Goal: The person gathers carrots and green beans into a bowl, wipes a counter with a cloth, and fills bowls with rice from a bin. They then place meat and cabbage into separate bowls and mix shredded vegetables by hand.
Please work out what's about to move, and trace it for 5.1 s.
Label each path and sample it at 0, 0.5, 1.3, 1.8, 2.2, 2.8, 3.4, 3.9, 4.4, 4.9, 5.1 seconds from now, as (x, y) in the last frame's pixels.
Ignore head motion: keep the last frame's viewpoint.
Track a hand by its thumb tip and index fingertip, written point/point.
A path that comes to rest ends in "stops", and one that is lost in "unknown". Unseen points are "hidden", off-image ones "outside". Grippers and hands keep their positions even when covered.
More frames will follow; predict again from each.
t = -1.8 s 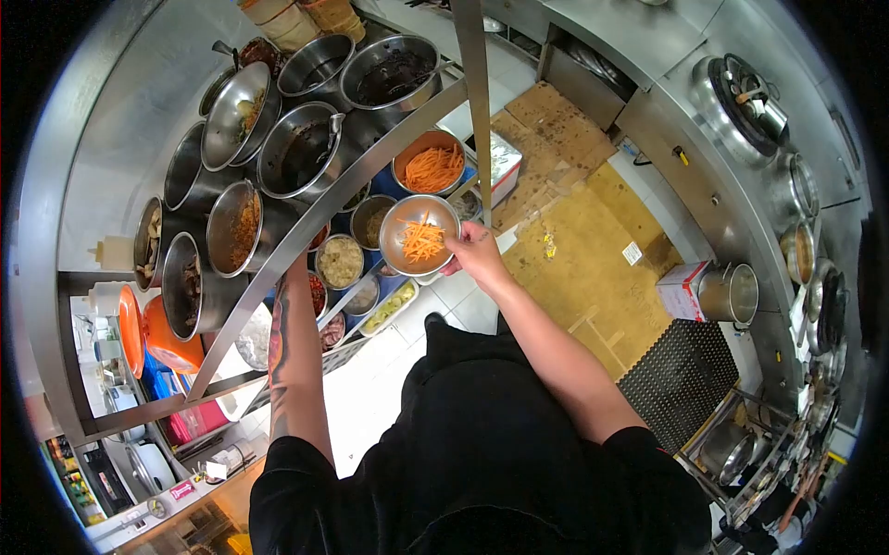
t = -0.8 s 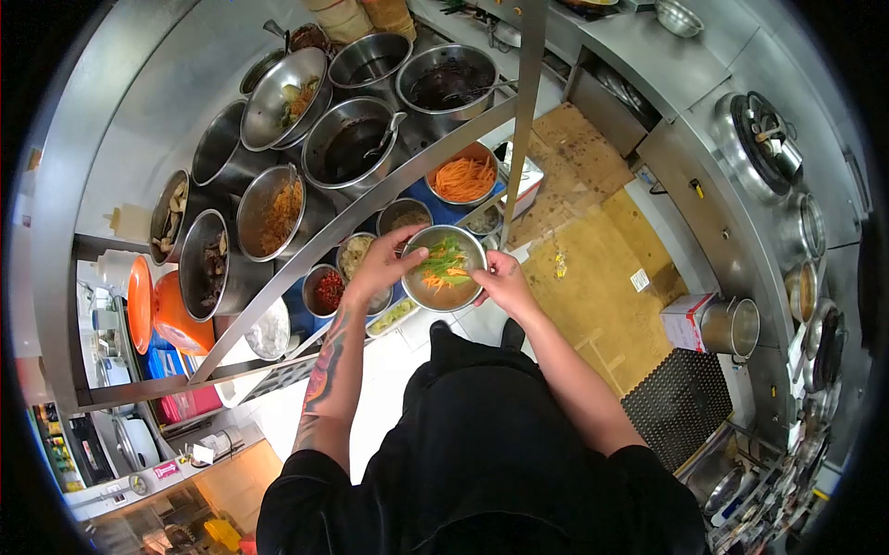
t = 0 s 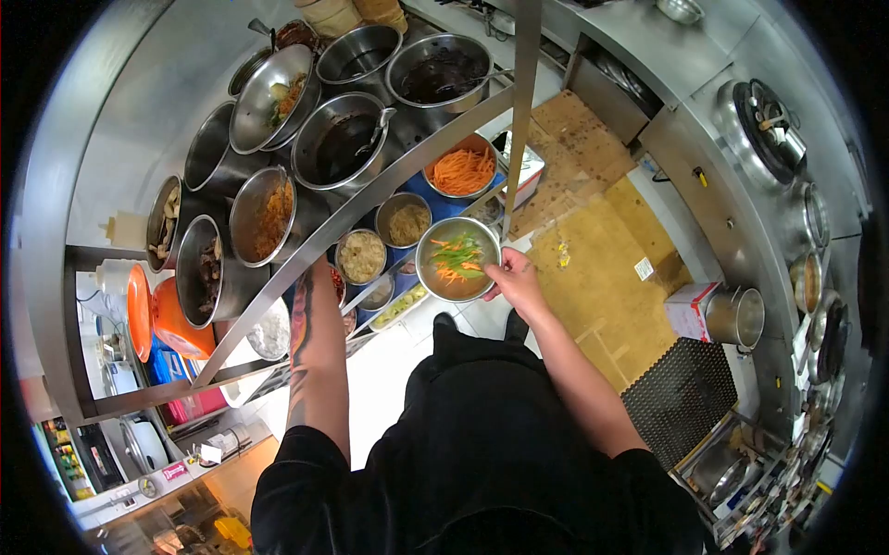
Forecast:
small steel bowl of vegetable strips: (458, 258) (453, 270) (436, 263) (425, 270) (371, 326) (312, 352) (301, 351) (311, 352) (351, 367) (379, 371) (381, 367)
handful of green vegetable strips: (457, 253) (451, 263) (436, 259) (423, 266) (364, 319) (306, 344) (296, 342) (305, 344) (343, 361) (371, 365) (372, 359)
handful of orange-red vegetable strips: hidden hidden (389, 251) (421, 276) (369, 323) (309, 348) (298, 347) (309, 348) (347, 366) (375, 369) (376, 364)
pinch of dark vegetable strips: hidden hidden hidden hidden hidden hidden hidden (202, 337) (293, 369) (380, 355) (381, 351)
left hand: (341, 200)/(338, 201) (329, 214)/(326, 216) (388, 241)/(390, 235) (388, 263)/(374, 240) (333, 326)/(341, 318) (283, 353)/(292, 345) (272, 349)/(282, 337) (279, 349)/(292, 344) (311, 366)/(322, 350) (335, 375)/(346, 360) (338, 369)/(350, 359)
right hand: (487, 261)/(495, 267) (482, 271)/(492, 276) (465, 263)/(475, 268) (461, 270)/(469, 273) (354, 294)/(372, 291) (183, 151)/(185, 139) (173, 124)/(182, 120) (198, 331)/(202, 324) (300, 372)/(290, 355) (325, 374)/(307, 359) (189, 308)/(179, 287)

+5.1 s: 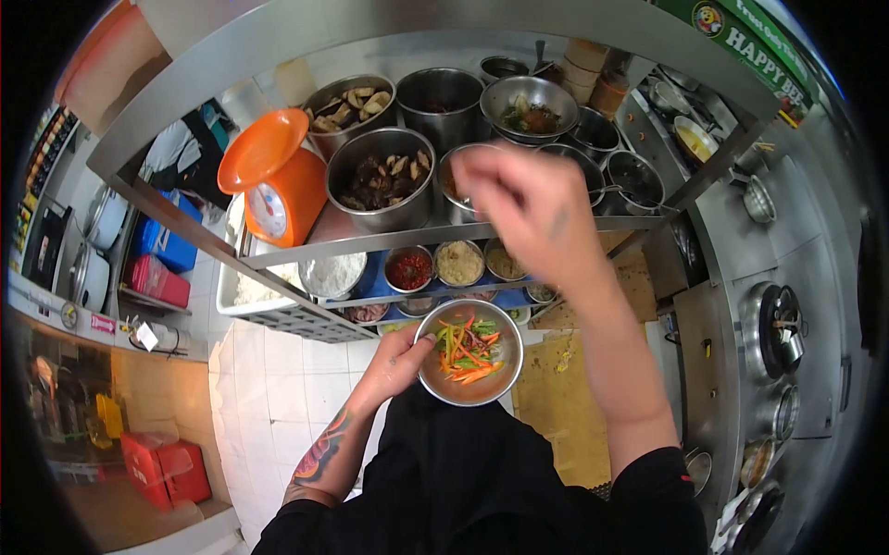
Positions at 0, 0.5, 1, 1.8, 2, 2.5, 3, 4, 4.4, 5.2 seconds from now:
small steel bowl of vegetable strips: (468, 352) (418, 327) (451, 374) (276, 531) outside outside outside outside stops
handful of green vegetable strips: (464, 343) (421, 319) (461, 363) (283, 528) outside outside outside outside stops
handful of orange-red vegetable strips: (465, 348) (421, 325) (457, 367) (278, 525) outside outside outside outside stops
pinch of dark vegetable strips: (478, 340) (431, 321) (468, 374) (278, 536) outside outside outside outside stops
left hand: (431, 334)/(438, 333) (389, 304)/(400, 299) (388, 321)/(419, 325) (313, 445)/(328, 452) (299, 428)/(317, 432) (239, 549)/outside outside outside outside outside
right hand: (469, 186)/(464, 165) (489, 274)/(486, 266) (466, 407)/(469, 415) (264, 546)/(262, 546) outside outside outside outside outside outside

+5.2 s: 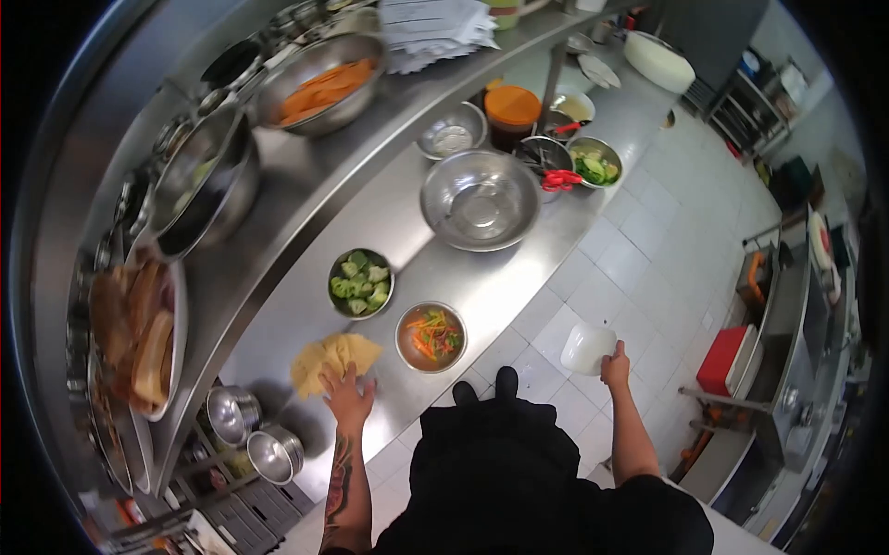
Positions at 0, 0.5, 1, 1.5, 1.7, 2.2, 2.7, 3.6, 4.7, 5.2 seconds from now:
small steel bowl of vegetable strips: (431, 337) (422, 329) (447, 309) (448, 318) (447, 312) (456, 265) (462, 249) stops
handful of green vegetable strips: (435, 333) (427, 326) (449, 306) (454, 314) (454, 308) (461, 261) (461, 248) stops
handful of orange-red vegetable strips: (432, 337) (424, 331) (446, 311) (451, 318) (450, 312) (457, 266) (463, 253) stops
pinch of dark vegetable strips: (444, 334) (437, 327) (460, 301) hidden hidden hidden hidden hidden hidden hidden
white square dish: (588, 348) (492, 301) (446, 305) stops
large steel colander: (481, 200) (481, 200) (480, 198) (481, 200) (566, 185) (595, 57) (557, 73) (548, 60) stops
large steel mixing bowl: (481, 207) (481, 207) (478, 206) (477, 210) (562, 195) (595, 61) (557, 76) (553, 65) stops
small steel bowl with food scraps: hidden hidden hidden hidden hidden hidden hidden hidden (755, 213) (810, 332)
left hand: (375, 382)/(347, 358) (404, 343)/(403, 332) (421, 315)/(413, 319) (426, 321)/(425, 321) (427, 318)/(426, 317) (451, 280)/(449, 285) (479, 272)/(482, 278) (506, 351)/(495, 354) (570, 313)/(549, 299) (647, 329)/(629, 327)
right hand: (607, 353)/(612, 338) (515, 309)/(516, 292) (515, 206)/(517, 216) (535, 215)/(529, 204) (613, 193)/(598, 187) (617, 73)/(614, 74) (563, 74)/(562, 79) (598, 63)/(595, 66) (754, 226)/(752, 228) (805, 336)/(802, 339)

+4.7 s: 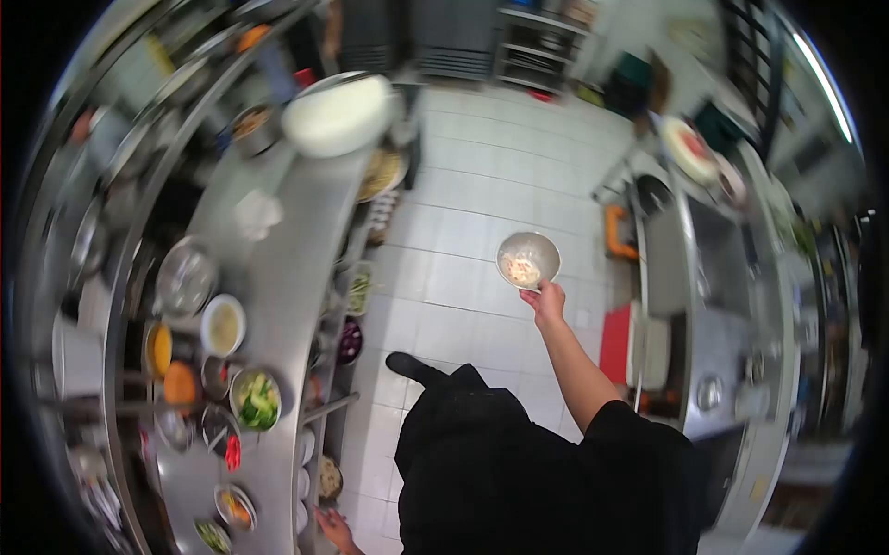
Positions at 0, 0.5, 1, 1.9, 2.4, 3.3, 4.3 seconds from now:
small steel bowl with food scraps: (529, 261) (712, 315) (716, 275) hidden hidden hidden hidden
left hand: (333, 509)/(312, 505) (429, 478)/(415, 475) (412, 464)/(397, 461) outside outside outside outside
right hand: (539, 275)/(538, 276) (706, 322)/(702, 325) (695, 273)/(693, 274) (398, 422)/(398, 421) (250, 523)/(253, 522) outside outside

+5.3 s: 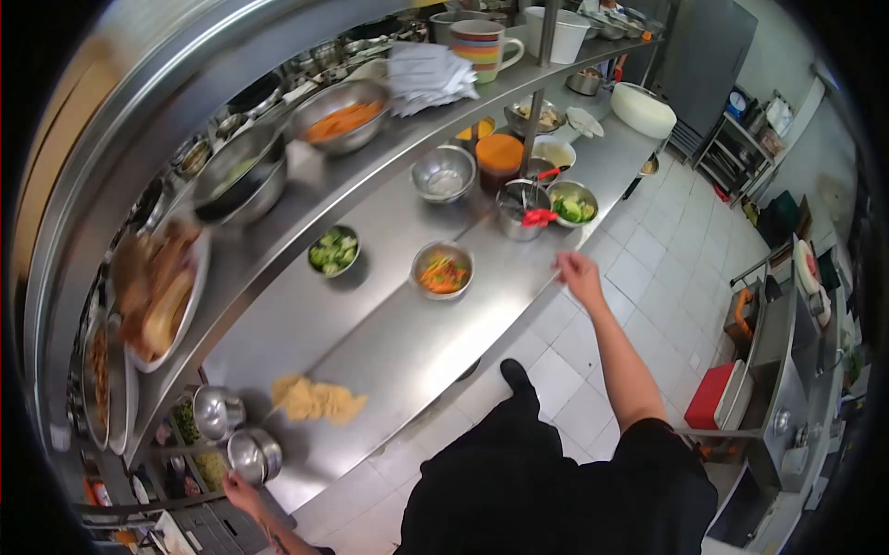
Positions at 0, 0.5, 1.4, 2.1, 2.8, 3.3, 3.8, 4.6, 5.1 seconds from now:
yellow cloth: (318, 400) (318, 400) (318, 400) (318, 400) (318, 400) (318, 400) (318, 400) (318, 404) (327, 430)
large steel colander: (533, 114) (550, 117) (577, 196) (432, 203) (590, 148) (553, 106) (533, 112) hidden hidden
pale food chunks: (533, 114) (550, 117) (572, 205) (436, 258) (445, 263) stops
left hand: (231, 469)/(227, 468) (316, 462)/(296, 474) (428, 284)/(407, 281) (397, 262)/(394, 256) (429, 260)/(412, 248) (456, 280)/(447, 265) (371, 432)/(346, 424) (339, 457)/(334, 450) (237, 469)/(229, 467)
right hand: (559, 256)/(556, 256) (536, 116)/(531, 122) (626, 197)/(621, 204) (483, 207)/(485, 202) (605, 190)/(601, 188) (556, 117)/(551, 120) (562, 174)/(553, 176) (305, 429)/(305, 424) (306, 457)/(289, 454)

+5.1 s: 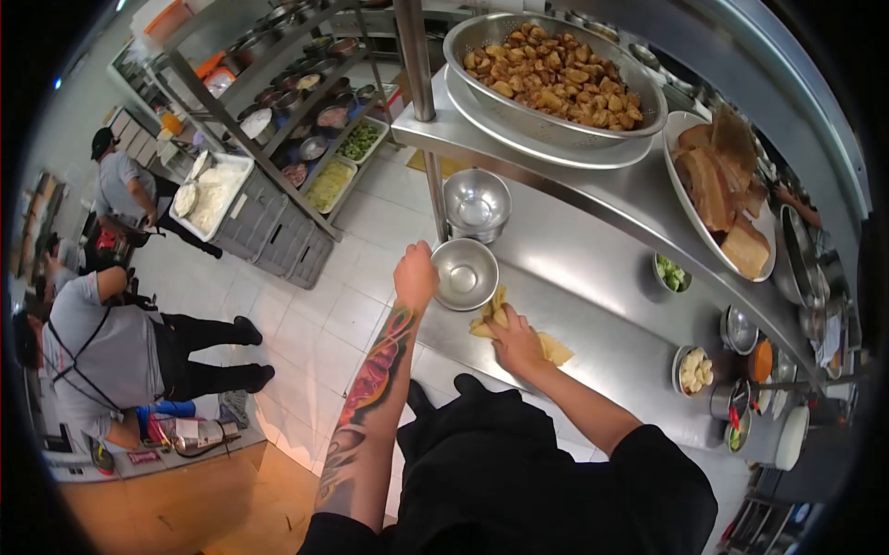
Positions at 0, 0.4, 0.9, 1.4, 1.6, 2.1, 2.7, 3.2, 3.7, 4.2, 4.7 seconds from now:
yellow cloth: (511, 330) (532, 335) (529, 338) (498, 359) (516, 344) (477, 364) (528, 330) (551, 324) stops
empty small steel bowl: (463, 273) (458, 273) (459, 269) (510, 372) (526, 368) (486, 375) (377, 331) (272, 364) (281, 291) (311, 291) (370, 299)
left hand: (433, 262)/(427, 250) (438, 243)/(438, 237) (429, 280)/(422, 280) (491, 371)/(488, 373) (496, 379)/(497, 378) (464, 380)/(460, 380) (347, 344)/(339, 345) (267, 374)/(271, 375) (268, 301)/(269, 297) (300, 305)/(300, 306) (332, 292)/(337, 298)
right hand: (501, 338)/(492, 318) (528, 364)/(534, 339) (528, 345)/(533, 335) (506, 384)/(505, 375) (519, 368)/(526, 356) (483, 386)/(478, 372) (503, 358)/(510, 340) (414, 386)/(426, 381) (397, 345)/(422, 319) (389, 334)/(409, 332) (393, 302)/(400, 295)

